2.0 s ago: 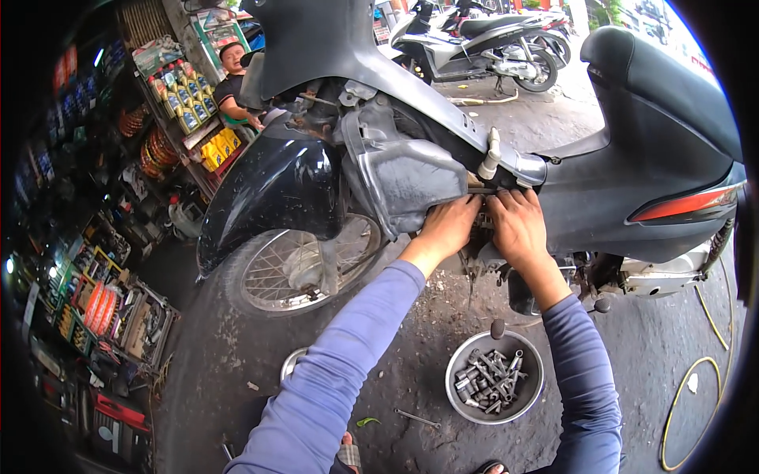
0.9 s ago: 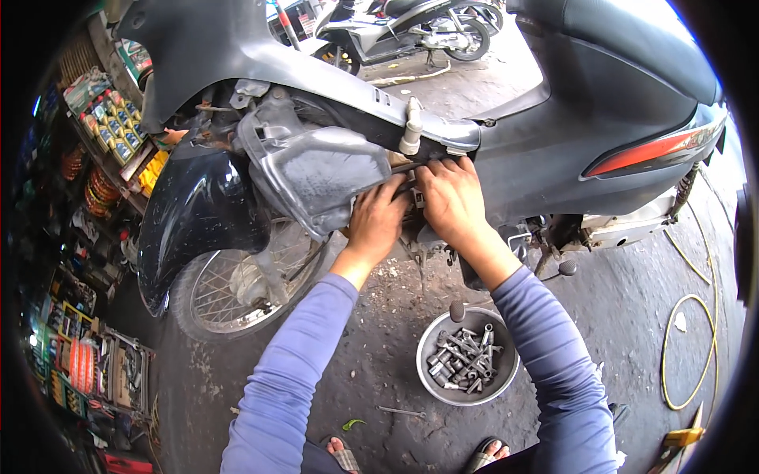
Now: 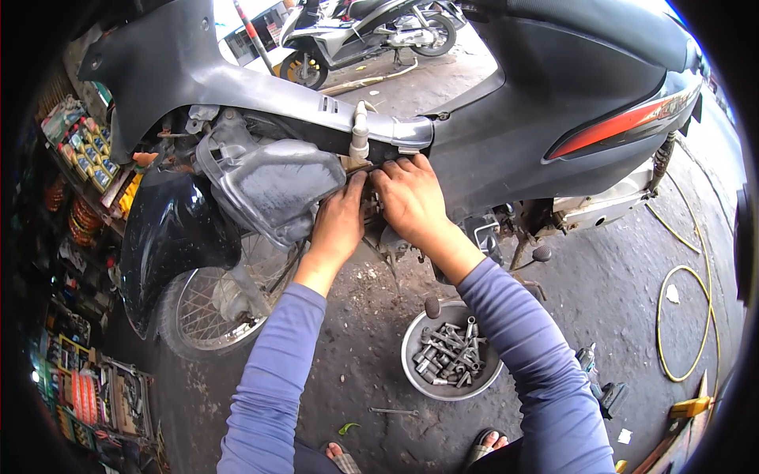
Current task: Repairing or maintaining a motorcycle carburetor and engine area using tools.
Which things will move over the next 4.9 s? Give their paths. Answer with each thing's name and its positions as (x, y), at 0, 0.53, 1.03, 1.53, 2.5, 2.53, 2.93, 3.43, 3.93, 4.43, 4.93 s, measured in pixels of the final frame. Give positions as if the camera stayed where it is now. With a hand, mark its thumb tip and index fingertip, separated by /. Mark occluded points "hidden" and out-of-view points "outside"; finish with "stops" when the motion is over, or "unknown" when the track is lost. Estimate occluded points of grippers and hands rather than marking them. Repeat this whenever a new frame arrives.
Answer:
left hand: (359, 204)/(362, 171) (363, 196)/(362, 170) (364, 197)/(360, 170) (360, 195)/(362, 168) (360, 205)/(356, 179) (359, 207)/(357, 181) (358, 244)/(371, 225) (398, 298)/(395, 292) (406, 262)/(412, 258) stops

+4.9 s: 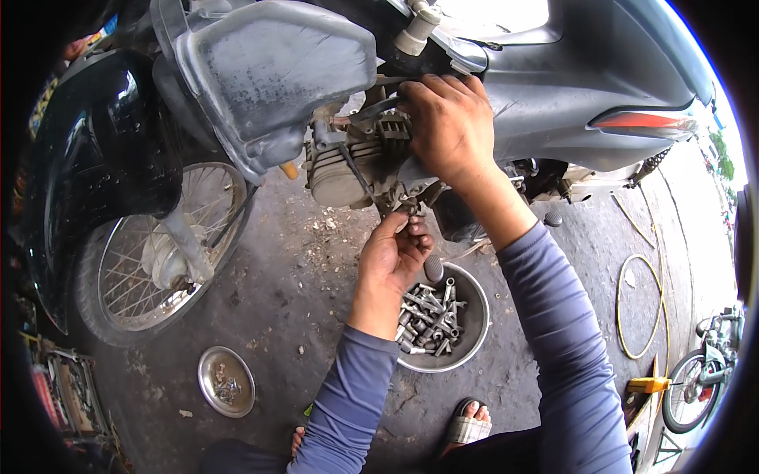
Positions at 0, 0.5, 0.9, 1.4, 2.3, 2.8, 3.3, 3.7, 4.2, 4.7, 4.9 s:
round metal bowl of sockets and wrenches: (435, 318) (435, 318) (435, 318) (435, 318) (437, 315) (493, 313) (548, 280) (562, 272) stops
thin black rubber drain hose: (364, 186) (364, 186) (364, 186) (364, 186) (364, 186) (364, 186) (353, 207) (332, 201) (364, 194) stops
small metal bolt: (412, 214) (414, 206) (297, 335) (211, 372) hidden hidden hidden hidden hidden hidden hidden
left hand: (406, 212)/(414, 207) (414, 201)/(411, 207) (292, 338)/(307, 338) (214, 375)/(215, 371) (380, 343)/(376, 337) (430, 315)/(427, 307) (366, 225)/(366, 210) (330, 227)/(324, 213) (464, 447)/(467, 441) (394, 389)/(397, 375) (377, 275)/(380, 252)
right hand: (414, 106)/(409, 92) (419, 107)/(417, 93) (438, 94)/(435, 77) (459, 177)/(438, 165) (481, 327)/(487, 324) (520, 343)/(518, 343) (541, 314)/(538, 313) (543, 310)/(537, 311) (487, 400)/(496, 388) (509, 394)/(519, 386) (502, 364)/(510, 354)

